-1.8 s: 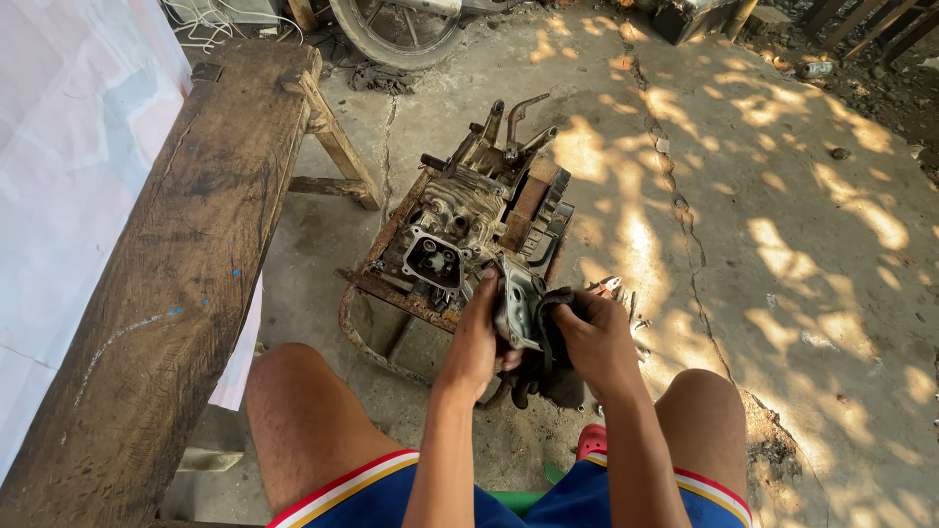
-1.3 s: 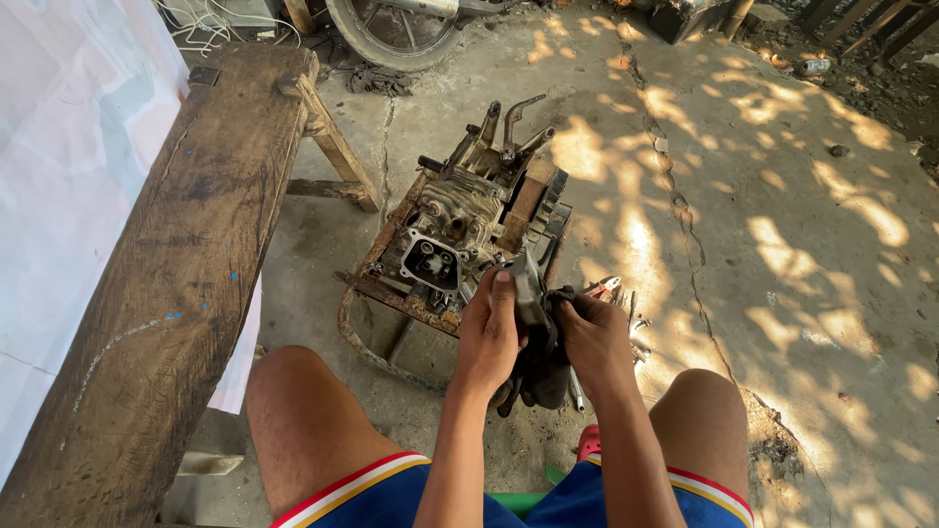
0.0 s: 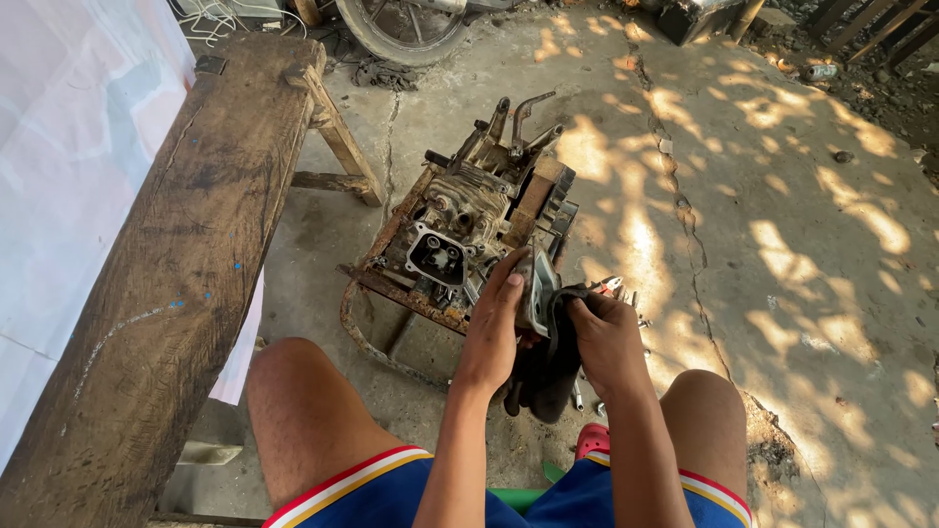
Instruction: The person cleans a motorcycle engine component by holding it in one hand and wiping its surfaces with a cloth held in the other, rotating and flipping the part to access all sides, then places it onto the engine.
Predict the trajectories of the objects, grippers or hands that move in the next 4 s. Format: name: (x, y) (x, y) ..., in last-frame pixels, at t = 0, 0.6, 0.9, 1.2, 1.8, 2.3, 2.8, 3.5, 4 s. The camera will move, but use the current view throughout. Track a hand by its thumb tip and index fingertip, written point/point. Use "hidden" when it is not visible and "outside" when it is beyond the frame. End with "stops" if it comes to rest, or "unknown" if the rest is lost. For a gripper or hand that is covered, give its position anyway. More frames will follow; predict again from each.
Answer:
silver metal valve cover: (538, 293) (526, 305) (499, 301) (506, 303) (534, 288) (516, 293) (521, 309) (520, 288) (523, 297)
dark cleaning cloth: (547, 367) (555, 357) (539, 348) (544, 354) (548, 366) (540, 363) (552, 352) (553, 362) (547, 348)
left hand: (516, 272)/(532, 254) (505, 278)/(539, 267) (468, 270)/(509, 288) (486, 269)/(521, 308) (514, 273)/(516, 284) (486, 270)/(513, 257) (511, 267)/(520, 327) (503, 275)/(518, 251) (494, 279)/(518, 279)
right hand: (571, 299)/(555, 302) (567, 306)/(554, 304) (551, 324)/(543, 306) (551, 325)/(542, 307) (561, 296)/(557, 298) (550, 317)/(543, 316) (556, 307)/(548, 305) stops

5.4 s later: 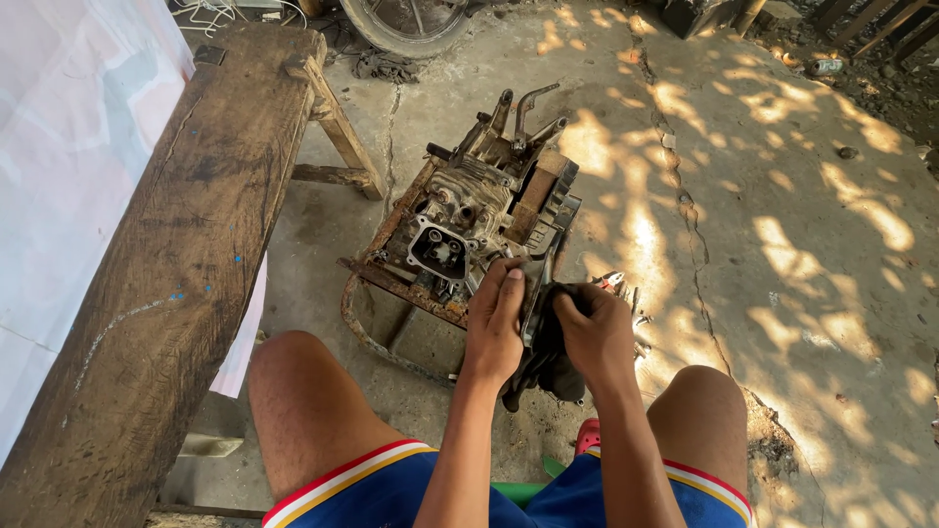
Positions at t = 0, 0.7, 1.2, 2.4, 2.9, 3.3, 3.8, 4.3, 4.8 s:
silver metal valve cover: (534, 290) (512, 288) (519, 288) (512, 294) (519, 271) (511, 297) (506, 295) (506, 283) (506, 271)
dark cleaning cloth: (547, 356) (549, 335) (528, 360) (526, 350) (526, 352) (535, 314) (523, 299) (532, 303) (509, 322)
left hand: (512, 271)/(538, 266) (488, 268)/(522, 259) (501, 268)/(519, 262) (503, 270)/(530, 273) (497, 266)/(526, 264) (500, 265)/(540, 267) (518, 272)/(515, 243) (533, 283)/(531, 258) (483, 266)/(494, 248)
right hand: (556, 300)/(547, 302) (558, 290)/(575, 282) (529, 307)/(516, 298) (534, 299)/(534, 281) (522, 297)/(527, 287) (587, 278)/(586, 234) (535, 301)/(546, 242) (537, 309)/(544, 245) (512, 315)/(532, 255)

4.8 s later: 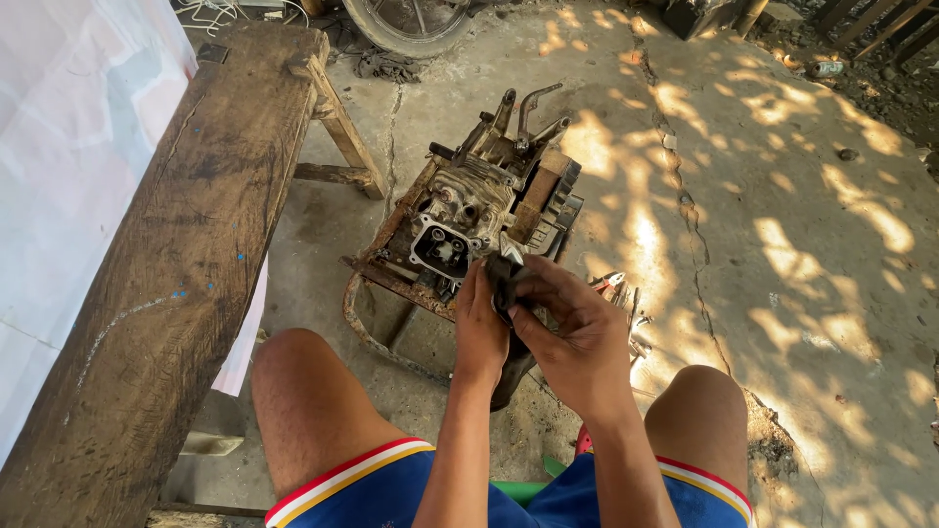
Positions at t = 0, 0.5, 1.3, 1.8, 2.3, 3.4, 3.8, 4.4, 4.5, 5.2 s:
silver metal valve cover: (506, 271) (500, 279) (497, 291) (512, 287) (516, 302) (529, 313) (489, 309) (469, 289) (492, 289) (506, 276)
dark cleaning cloth: (509, 323) (512, 323) (550, 316) (527, 305) (533, 332) (570, 312) (560, 335) (575, 337) (627, 347) (529, 292)
left hand: (483, 267)/(494, 248) (485, 272)/(493, 251) (460, 266)/(487, 255) (506, 254)/(498, 245) (497, 266)/(529, 274) (501, 275)/(535, 284) (454, 270)/(494, 279) (435, 263)/(485, 264) (447, 262)/(495, 268) (499, 255)/(519, 250)
right hand: (512, 316)/(532, 255) (500, 325)/(495, 297) (580, 284)/(583, 269) (534, 295)/(539, 255) (543, 295)/(556, 269) (580, 308)/(582, 252) (578, 326)/(567, 277) (627, 354)/(628, 360) (731, 317)/(690, 334) (536, 299)/(489, 299)

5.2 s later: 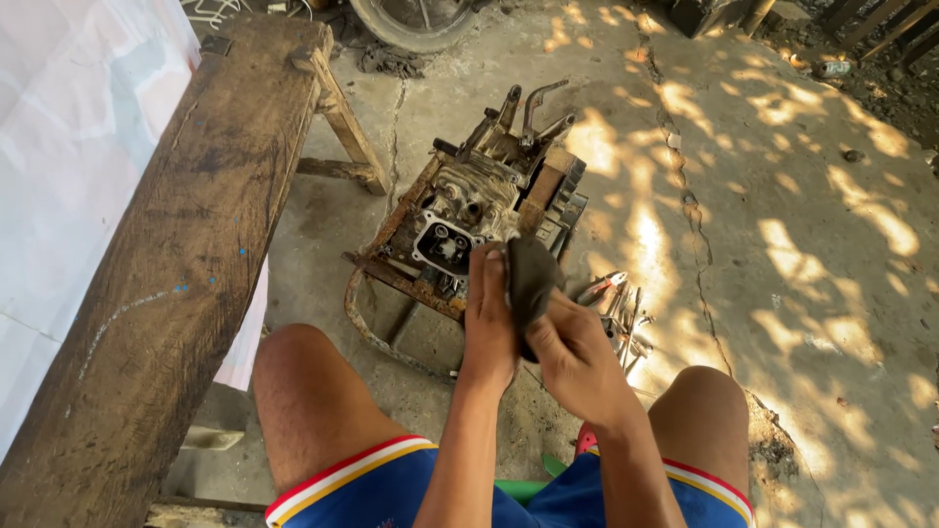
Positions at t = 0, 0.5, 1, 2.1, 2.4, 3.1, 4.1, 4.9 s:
silver metal valve cover: (509, 271) (508, 270) (620, 251) (534, 292) (509, 301) (530, 289) (528, 276) (612, 280)
dark cleaning cloth: (533, 286) (525, 309) (599, 317) (571, 391) (582, 301) (569, 291) (542, 289) (559, 334)
left hand: (503, 250)/(523, 245) (483, 254)/(494, 245) (591, 294)/(557, 227) (522, 267)/(557, 237) (433, 259)/(503, 239) (529, 253)/(551, 256) (502, 263)/(485, 220) (544, 277)/(564, 286)
right hand: (540, 293)/(492, 293) (540, 298)/(492, 272) (697, 252)/(634, 242) (587, 255)/(579, 333) (617, 268)/(584, 324) (558, 277)/(546, 295) (532, 286)/(517, 297) (642, 272)/(620, 267)

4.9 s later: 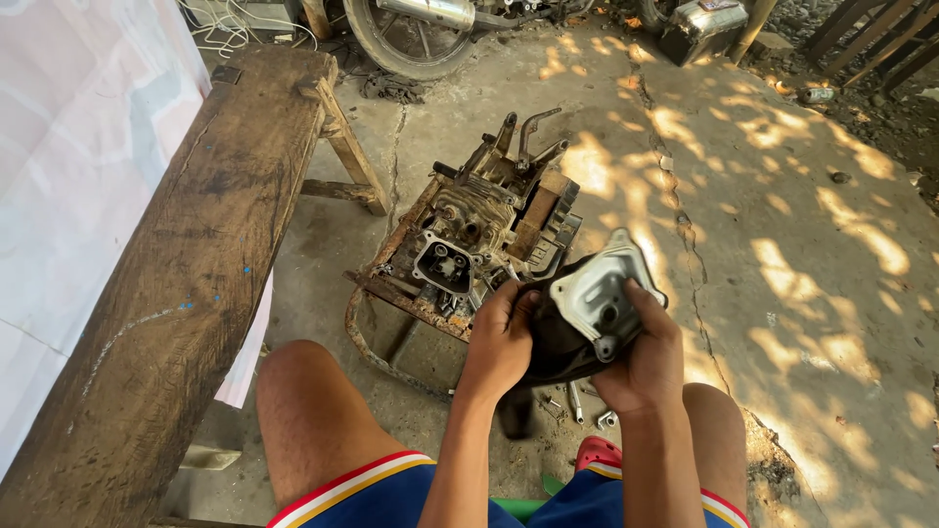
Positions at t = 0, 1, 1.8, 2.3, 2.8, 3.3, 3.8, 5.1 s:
silver metal valve cover: (606, 296) (507, 297) (502, 287) (510, 285) (502, 289) (510, 293) (498, 288) (539, 304)
dark cleaning cloth: (555, 349) (584, 339) (533, 320) (551, 323) (540, 317) (547, 345) (527, 344) (562, 335)
left hand: (540, 294)/(560, 303) (540, 313)/(503, 237) (515, 281)/(515, 250) (539, 287)/(517, 244) (514, 277)/(509, 247) (528, 287)/(512, 252) (508, 281)/(488, 250) (542, 290)/(548, 257)
right hand: (635, 289)/(614, 283) (627, 274)/(608, 310) (547, 309)/(523, 347) (556, 311)/(544, 370) (525, 324)/(518, 352) (534, 323)/(548, 377) (524, 318)/(538, 378) (543, 305)/(556, 298)

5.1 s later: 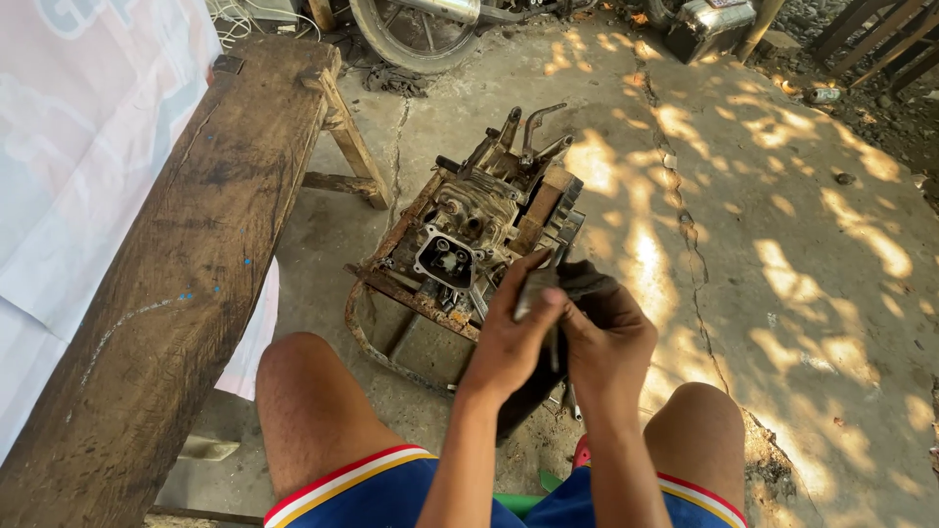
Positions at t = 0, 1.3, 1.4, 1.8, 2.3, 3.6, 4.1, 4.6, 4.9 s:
silver metal valve cover: (543, 298) (519, 306) (516, 306) (509, 303) (513, 310) (521, 308) (508, 302) (530, 333) (552, 322)
dark cleaning cloth: (565, 330) (534, 331) (534, 330) (531, 325) (536, 354) (545, 337) (571, 334) (579, 329) (581, 354)
left hand: (547, 284)/(552, 252) (499, 285)/(524, 273) (499, 280)/(521, 272) (498, 280)/(537, 265) (486, 288)/(518, 273) (513, 285)/(539, 273) (475, 282)/(528, 273) (509, 291)/(541, 302) (526, 286)/(565, 298)
right hand: (547, 299)/(560, 293) (540, 321)/(526, 310) (532, 336)/(513, 318) (522, 327)/(516, 308) (522, 342)/(510, 318) (540, 307)/(541, 283) (597, 291)/(593, 277) (557, 309)/(569, 292) (615, 282)/(593, 292)

